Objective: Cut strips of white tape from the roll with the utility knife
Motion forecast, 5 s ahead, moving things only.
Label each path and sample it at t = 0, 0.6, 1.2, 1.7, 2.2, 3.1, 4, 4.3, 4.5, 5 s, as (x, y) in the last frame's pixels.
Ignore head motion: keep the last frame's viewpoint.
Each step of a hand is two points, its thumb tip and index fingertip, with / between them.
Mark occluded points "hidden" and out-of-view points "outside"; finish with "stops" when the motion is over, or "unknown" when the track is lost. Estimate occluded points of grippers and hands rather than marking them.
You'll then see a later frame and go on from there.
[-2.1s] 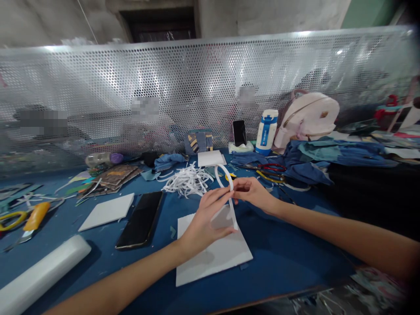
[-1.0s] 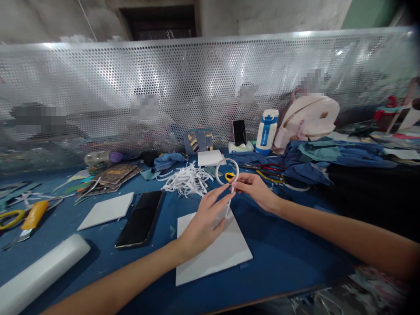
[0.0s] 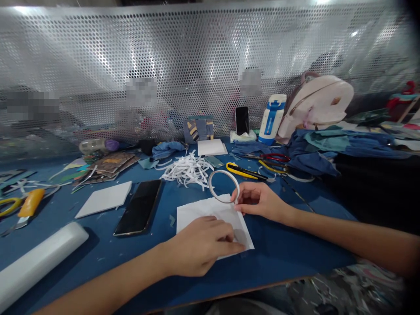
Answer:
white tape roll: (224, 186) (222, 188) (222, 189) (221, 189) (221, 189) (218, 194) (219, 198) (219, 198) (219, 198) (222, 198)
left hand: (220, 249)/(246, 251) (222, 253)/(248, 249) (224, 254)/(248, 251) (225, 254)/(248, 251) (226, 256)/(249, 250) (223, 255)/(250, 251) (222, 255)/(250, 251) (221, 250)/(253, 247) (218, 234)/(238, 222) (217, 235)/(240, 241)
right hand: (234, 210)/(233, 202) (234, 213)/(232, 205) (233, 213)/(232, 205) (232, 214)/(232, 206) (232, 214)/(231, 206) (232, 217)/(230, 209) (231, 217)/(229, 210) (231, 216)/(230, 211) (232, 215)/(230, 211) (233, 214)/(237, 213)

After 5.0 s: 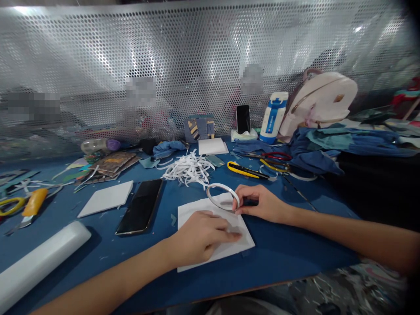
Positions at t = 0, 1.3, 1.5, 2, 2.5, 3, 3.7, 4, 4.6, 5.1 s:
white tape roll: (223, 197) (228, 198) (229, 178) (224, 197) (223, 199) (222, 198) (222, 198) (222, 198) (220, 194) (218, 198)
left hand: (219, 235)/(242, 241) (226, 253)/(244, 242) (228, 254)/(247, 243) (228, 252)/(244, 252) (226, 251)/(246, 250) (224, 252)/(249, 250) (226, 254)/(250, 248) (225, 255)/(249, 249) (222, 250)/(250, 250) (222, 251)/(250, 249)
right hand: (234, 213)/(238, 212) (245, 222)/(245, 214) (243, 199)/(240, 193) (239, 209)/(234, 205) (238, 211)/(233, 206) (237, 210)/(232, 205) (236, 211)/(231, 205) (235, 211)/(231, 206) (236, 218)/(230, 208) (234, 220)/(230, 210)

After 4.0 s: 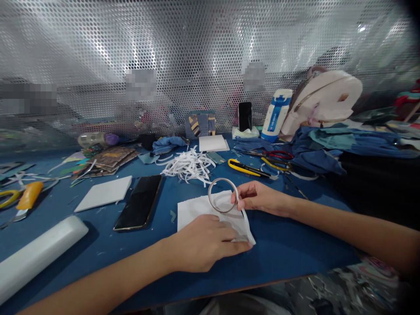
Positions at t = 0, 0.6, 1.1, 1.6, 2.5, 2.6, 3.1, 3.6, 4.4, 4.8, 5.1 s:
white tape roll: (223, 195) (221, 191) (219, 195) (219, 196) (220, 195) (220, 195) (225, 184) (226, 182) (226, 175) stops
left hand: (225, 252)/(250, 247) (223, 248)/(250, 248) (222, 248)/(250, 247) (222, 249)/(251, 246) (220, 246)/(245, 241) (221, 246)/(246, 237) (223, 247)/(252, 244) stops
right hand: (237, 208)/(232, 203) (238, 216)/(231, 206) (236, 218)/(231, 207) (235, 217)/(232, 209) (234, 216)/(231, 210) (235, 216)/(231, 210) (230, 200)/(233, 202) (230, 200)/(231, 199) (225, 191)/(230, 192) stops

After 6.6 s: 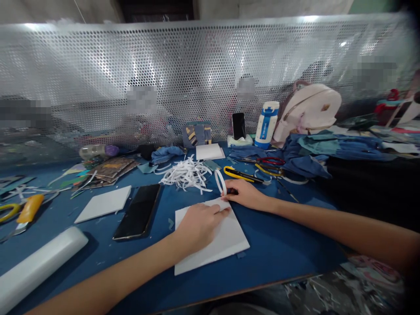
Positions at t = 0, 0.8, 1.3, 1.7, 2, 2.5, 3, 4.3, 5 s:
yellow and black utility knife: (243, 175) (243, 175) (243, 175) (243, 175) (243, 175) (243, 175) (243, 175) (236, 172) (241, 151)
left hand: (214, 219)/(229, 210) (213, 219)/(230, 209) (213, 220)/(229, 210) (214, 218)/(230, 210) (214, 219)/(230, 210) (215, 218)/(230, 210) (213, 219)/(227, 204) (218, 198)/(229, 182) (217, 195)/(227, 183)
right hand: (222, 198)/(224, 197) (220, 195)/(223, 194) (219, 193)/(223, 195) (219, 190)/(223, 193) (219, 194)/(222, 194) (219, 195)/(223, 194) (219, 195)/(224, 194) (228, 186)/(226, 184) (242, 156)/(243, 155)

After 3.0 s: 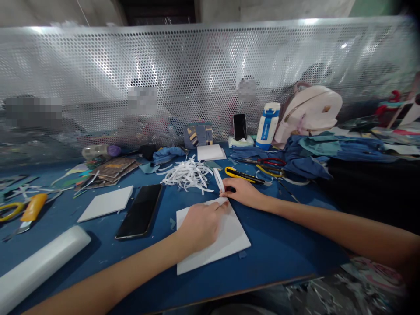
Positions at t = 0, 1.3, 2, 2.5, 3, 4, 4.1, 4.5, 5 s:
yellow and black utility knife: (244, 176) (237, 172) (243, 151) (244, 162) (252, 164) (248, 173) (248, 173) (250, 174) (252, 177)
left hand: (215, 219)/(228, 205) (219, 198)/(231, 183) (219, 195)/(229, 184) (218, 194)/(228, 184) (218, 195)/(228, 183) (220, 195)/(226, 181) (219, 195)/(226, 181) (218, 197)/(226, 180) (220, 194)/(225, 178)
right hand: (221, 195)/(226, 195) (229, 186)/(228, 185) (244, 156)/(245, 156) (240, 162)/(238, 161) (235, 173)/(244, 176) (232, 191)/(233, 182) (232, 192)/(233, 184) (231, 191)/(234, 186) (232, 191)/(232, 187)

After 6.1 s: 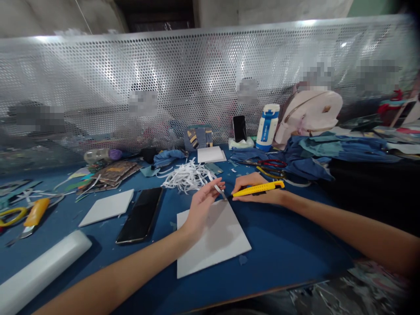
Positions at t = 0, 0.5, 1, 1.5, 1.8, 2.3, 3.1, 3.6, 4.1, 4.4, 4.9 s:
white tape roll: (215, 184) (215, 184) (215, 184) (216, 184) (216, 184) (216, 184) (216, 184) (217, 185) (223, 188) (219, 186) (219, 188)
yellow and black utility knife: (256, 189) (255, 192) (257, 190) (259, 187) (260, 187) (260, 188) (258, 192) (258, 186) (254, 173) (249, 180) (237, 189)
left hand: (220, 194)/(223, 180) (220, 193)/(224, 179) (219, 194)/(223, 179) (221, 195)/(224, 180) (221, 193)/(224, 180) (221, 194)/(224, 180) (220, 193)/(224, 180) (226, 203)/(224, 172) (238, 214)/(237, 182) (235, 210)/(239, 185) (240, 215)/(232, 181)
right hand: (234, 200)/(234, 199) (236, 201)/(235, 200) (237, 201)/(235, 199) (236, 199)/(238, 197) (236, 198)/(239, 197) (237, 199)/(239, 198) (237, 202)/(237, 200) (235, 199)/(238, 196) (241, 188)/(248, 187) (239, 193)/(246, 193) (234, 193)/(237, 197)

